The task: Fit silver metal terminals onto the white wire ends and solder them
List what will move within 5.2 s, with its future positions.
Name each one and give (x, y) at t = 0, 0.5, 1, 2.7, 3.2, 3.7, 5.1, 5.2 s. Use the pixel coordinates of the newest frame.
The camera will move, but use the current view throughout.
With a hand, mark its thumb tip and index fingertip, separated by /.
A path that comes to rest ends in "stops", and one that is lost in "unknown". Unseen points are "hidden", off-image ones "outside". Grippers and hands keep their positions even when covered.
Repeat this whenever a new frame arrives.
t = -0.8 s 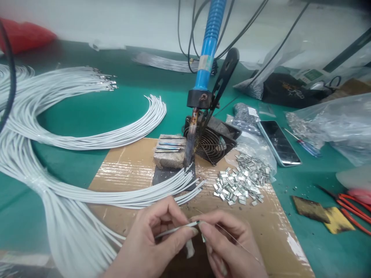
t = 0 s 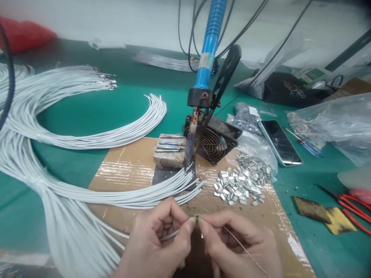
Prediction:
white cable: (170, 236) (179, 226) (165, 217) (168, 204) (161, 193) (162, 182) (160, 178) (161, 178)
thin solder wire: hidden hidden (244, 235) (219, 219) (205, 195) (224, 214) (223, 208) (224, 209)
silver metal terminal: hidden hidden (205, 210) (197, 199) (190, 183) (187, 175) (186, 171) (186, 172)
left hand: (205, 220)/(183, 236) (193, 206)/(185, 215) (195, 207)/(182, 214) (191, 201)/(185, 206) (189, 184)/(177, 186) (181, 174)/(181, 181) (183, 168)/(183, 173) (181, 169)/(182, 174)

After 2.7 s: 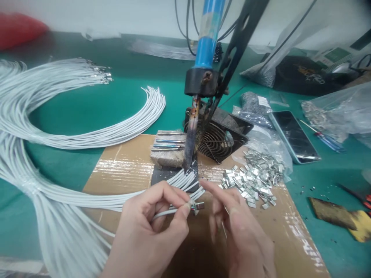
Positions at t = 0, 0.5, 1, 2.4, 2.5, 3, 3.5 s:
white cable: (165, 212) (158, 199) (157, 188) (155, 184) stops
thin solder wire: (225, 232) (208, 201) (231, 227) (231, 221) (232, 222) (232, 224) (233, 225)
silver metal terminal: (199, 206) (191, 187) (187, 178) stops
left hand: (192, 208)/(185, 215) (189, 188)/(176, 190) (179, 177)/(180, 186) (181, 171)/(182, 177) (179, 172)/(180, 178) stops
right hand: (228, 200)/(202, 183) (217, 193)/(214, 218) (201, 188)/(203, 207) (199, 184)/(200, 203) (201, 183)/(203, 202) (197, 187)/(198, 202) (200, 188)/(201, 205)

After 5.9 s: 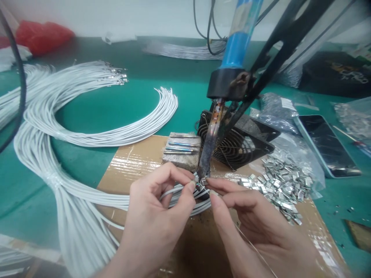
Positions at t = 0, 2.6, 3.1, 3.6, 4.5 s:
white cable: (169, 192) (182, 248) stops
white cable: hidden hidden (146, 203) (153, 213) (169, 238)
thin solder wire: (254, 248) outside outside outside outside
silver metal terminal: (203, 185) (229, 247) (229, 247) (229, 247) hidden
silver metal terminal: hidden (248, 215) (267, 217) (245, 227) (205, 237)
right hand: (209, 196)/(213, 212) (251, 216)/(251, 216) (266, 218)/(267, 218) (242, 228)/(241, 232) (203, 227)/(197, 224)

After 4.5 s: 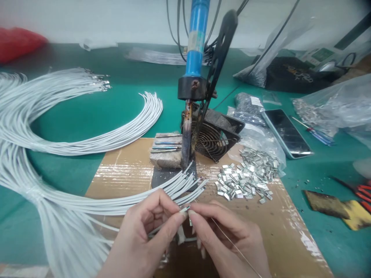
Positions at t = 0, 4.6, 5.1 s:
thin solder wire: (235, 246) hidden (254, 249)
silver metal terminal: (190, 219) hidden (205, 205)

